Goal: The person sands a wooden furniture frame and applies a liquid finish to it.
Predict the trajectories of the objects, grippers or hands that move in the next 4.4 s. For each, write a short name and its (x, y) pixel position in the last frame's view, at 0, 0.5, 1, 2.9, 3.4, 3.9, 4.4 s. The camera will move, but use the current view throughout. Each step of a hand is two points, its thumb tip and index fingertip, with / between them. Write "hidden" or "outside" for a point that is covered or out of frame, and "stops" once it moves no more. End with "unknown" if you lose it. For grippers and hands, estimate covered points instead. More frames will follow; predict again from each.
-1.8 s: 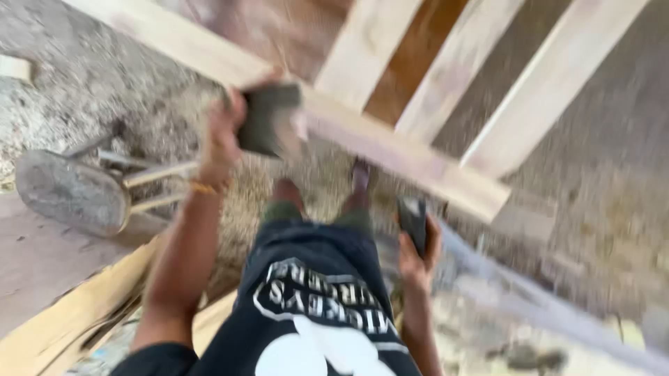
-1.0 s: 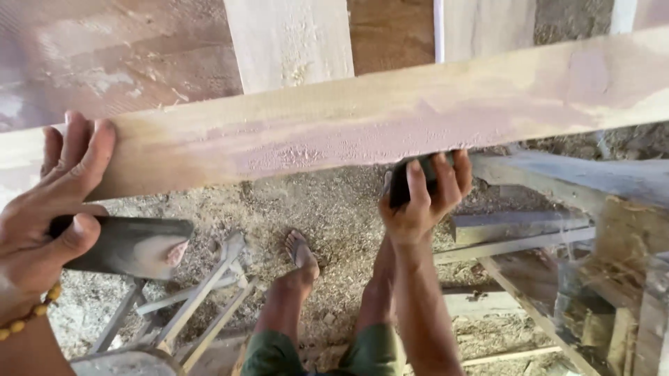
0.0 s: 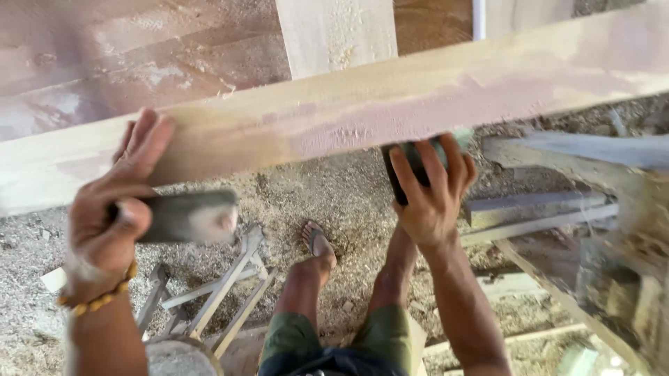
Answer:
dark metal putty scraper: (183, 216) (251, 353) (295, 53) hidden (95, 133) (295, 40) hidden
dark metal putty scraper: (418, 167) outside (484, 15) outside outside hidden hidden
left hand: (139, 207)/(165, 164) (175, 339)/(231, 277) (262, 80)/outside unknown
right hand: (399, 167)/(405, 159) outside (552, 124)/(396, 42) outside/(352, 32) (394, 25)/(358, 39) unknown

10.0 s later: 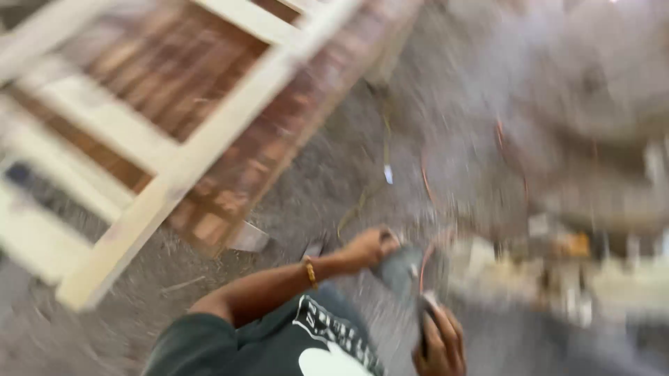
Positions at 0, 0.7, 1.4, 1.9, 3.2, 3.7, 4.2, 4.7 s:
dark metal putty scraper: (398, 268) (437, 137) (580, 42) outside outside outside outside outside
dark metal putty scraper: (426, 319) (481, 185) (584, 73) outside outside outside outside outside
left hand: (397, 245)/(391, 238) (436, 125)/(439, 134) (581, 40)/(576, 45) outside outside outside outside outside
right hand: (426, 328)/(427, 312) (483, 186)/(488, 187) (578, 78)/(584, 71) (666, 42)/outside outside outside outside outside

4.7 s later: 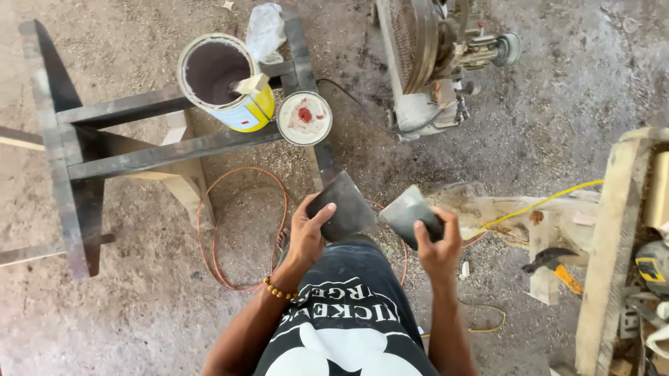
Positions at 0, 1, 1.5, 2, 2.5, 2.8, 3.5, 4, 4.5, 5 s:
dark metal putty scraper: (342, 207) (314, 204) (310, 209) (311, 222) (302, 205) (306, 206) (305, 222) (299, 217) (325, 228) (341, 242)
dark metal putty scraper: (411, 216) (328, 248) (319, 252) (328, 237) (311, 236) (322, 201) (312, 201) (334, 184) (387, 225) (404, 215)
left hand: (332, 207)/(334, 197) (301, 222)/(314, 174) (277, 219)/(317, 179) (289, 228)/(315, 190) (257, 214)/(310, 183) (301, 220)/(314, 184) (269, 227)/(317, 190) (304, 234)/(293, 188) (330, 251)/(315, 182) (347, 266)/(368, 235)
right hand: (421, 224)/(432, 210) (321, 250)/(323, 232) (322, 236)/(314, 222) (320, 231)/(317, 212) (313, 246)/(306, 219) (317, 217)/(313, 196) (314, 238)/(307, 206) (331, 194)/(331, 185) (386, 233)/(400, 224) (400, 221)/(413, 212)

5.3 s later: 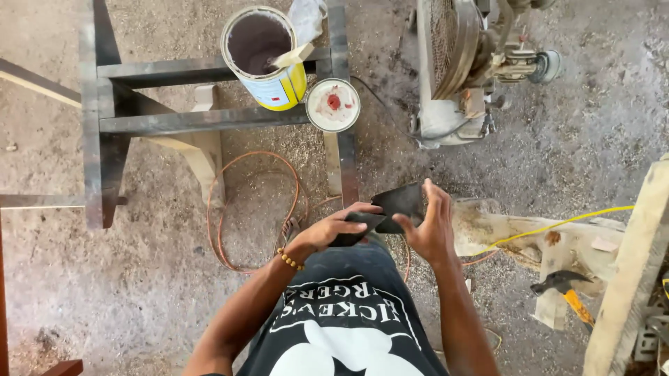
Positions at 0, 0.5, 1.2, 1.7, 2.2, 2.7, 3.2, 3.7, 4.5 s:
dark metal putty scraper: (356, 227) (332, 169) (325, 188) (327, 203) (323, 181) (320, 194) (321, 196) (325, 188) (352, 195)
dark metal putty scraper: (398, 207) (398, 218) (338, 230) (343, 207) (322, 230) (326, 229) (362, 189) (310, 233) (375, 185)
left hand: (366, 228)/(383, 213) (327, 188)/(313, 160) (312, 192)/(323, 165) (311, 213)/(339, 168) (285, 198)/(334, 160) (301, 203)/(330, 168) (319, 190)/(318, 174) (274, 188)/(332, 159) (351, 212)/(360, 171)
right hand: (396, 213)/(420, 186) (395, 215)/(398, 208) (340, 240)/(333, 207) (332, 223)/(344, 179) (321, 220)/(322, 193) (329, 217)/(329, 187) (350, 193)/(352, 173) (319, 235)/(310, 200) (368, 191)/(369, 169)

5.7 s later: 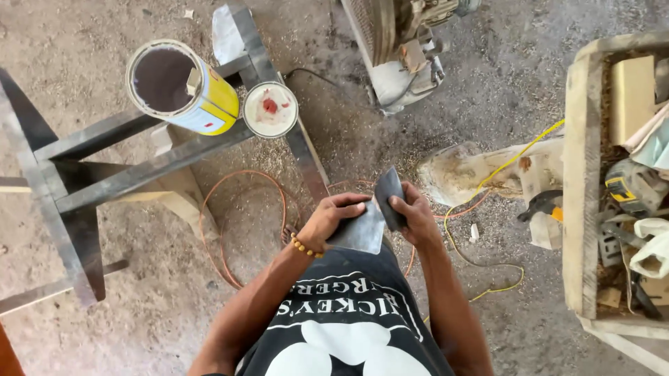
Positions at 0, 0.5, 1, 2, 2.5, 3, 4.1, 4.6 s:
dark metal putty scraper: (359, 228) (358, 226) (344, 193) (214, 188) (177, 141) (176, 141) (131, 77) outside
dark metal putty scraper: (390, 198) (393, 227) (428, 190) (334, 154) (211, 82) (195, 56) (117, 55) hidden
wooden stirring stick: (193, 81) (193, 81) (193, 81) (193, 81) (153, 24) (138, 10) outside outside
left hand: (362, 209)/(370, 200) (359, 208)/(364, 201) (338, 197)/(338, 174) (202, 184)/(202, 174) (178, 145)/(181, 134) (169, 147)/(176, 142) (111, 66)/(131, 61) outside
right hand: (394, 201)/(393, 192) (419, 237)/(413, 231) (428, 212)/(437, 198) (310, 120)/(307, 119) (178, 26)/(194, 24) (172, 14)/(181, 31) outside (246, 154)/(259, 140)

